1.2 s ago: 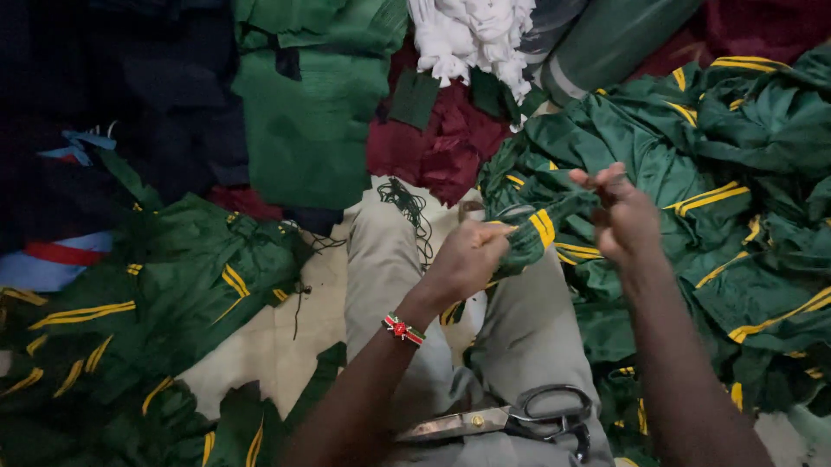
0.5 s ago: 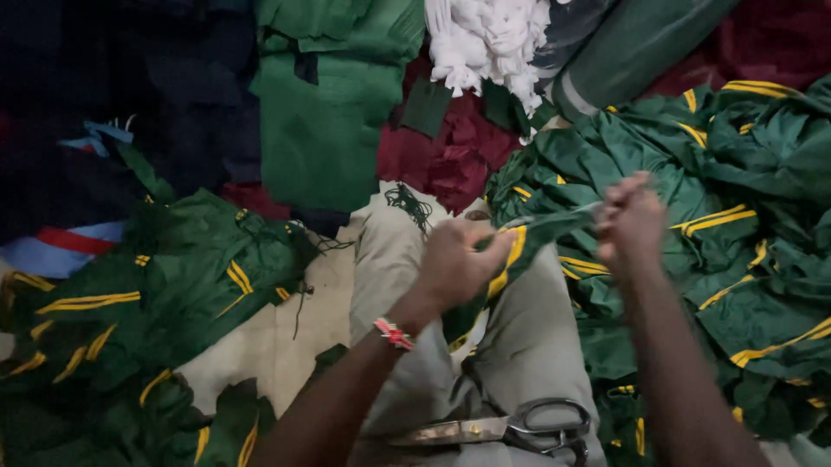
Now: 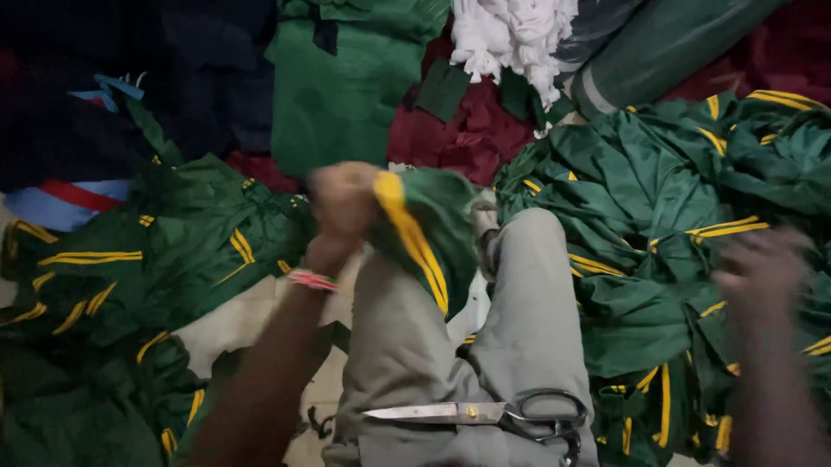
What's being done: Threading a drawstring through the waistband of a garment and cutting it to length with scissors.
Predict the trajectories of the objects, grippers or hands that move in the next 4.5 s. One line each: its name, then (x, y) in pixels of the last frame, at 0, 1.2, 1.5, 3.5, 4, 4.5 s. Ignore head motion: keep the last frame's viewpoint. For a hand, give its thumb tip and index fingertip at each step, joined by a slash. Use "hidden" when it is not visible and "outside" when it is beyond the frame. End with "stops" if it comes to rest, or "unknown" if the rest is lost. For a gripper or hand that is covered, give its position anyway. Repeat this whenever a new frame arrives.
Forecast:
green garment with yellow stripes: (426, 233) (499, 255) (500, 246) (543, 314) (531, 307) (523, 302)
dark green drawstring cord: hidden (425, 204) (411, 184) (484, 174) (528, 236) (456, 243)
left hand: (401, 164)/(392, 185) (460, 211)/(454, 214) (352, 181)/(408, 170) (467, 167)/(459, 180) (521, 237)/(516, 248) (430, 260)/(426, 274)
right hand: (715, 263)/(730, 237) (558, 231)/(604, 211) (568, 230)/(600, 211) unknown

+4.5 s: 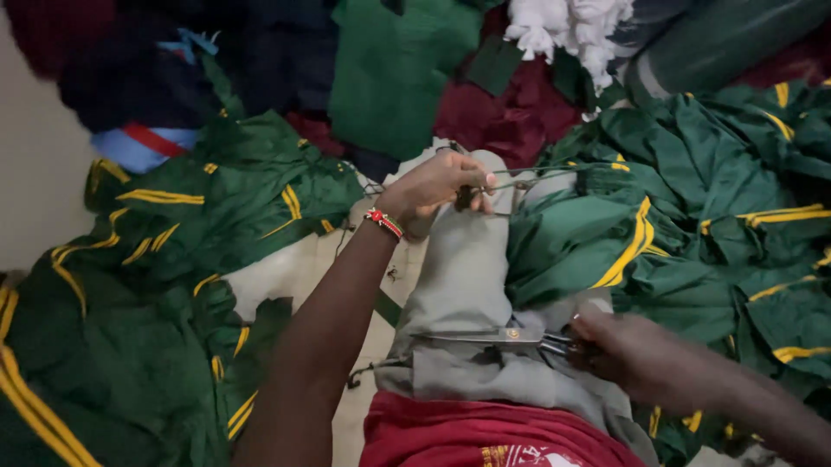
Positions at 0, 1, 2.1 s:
green garment with yellow stripes: (582, 240) (582, 240) (610, 204)
black-handled tailor's scissors: (530, 336) (545, 289) (539, 309)
dark green drawstring cord: (519, 175) (460, 187) (484, 112)
left hand: (498, 181)/(491, 197) (428, 189)/(432, 187) (626, 125)/(615, 130)
right hand: (575, 349)/(589, 360) (541, 324)/(584, 286) (518, 214)/(531, 228)

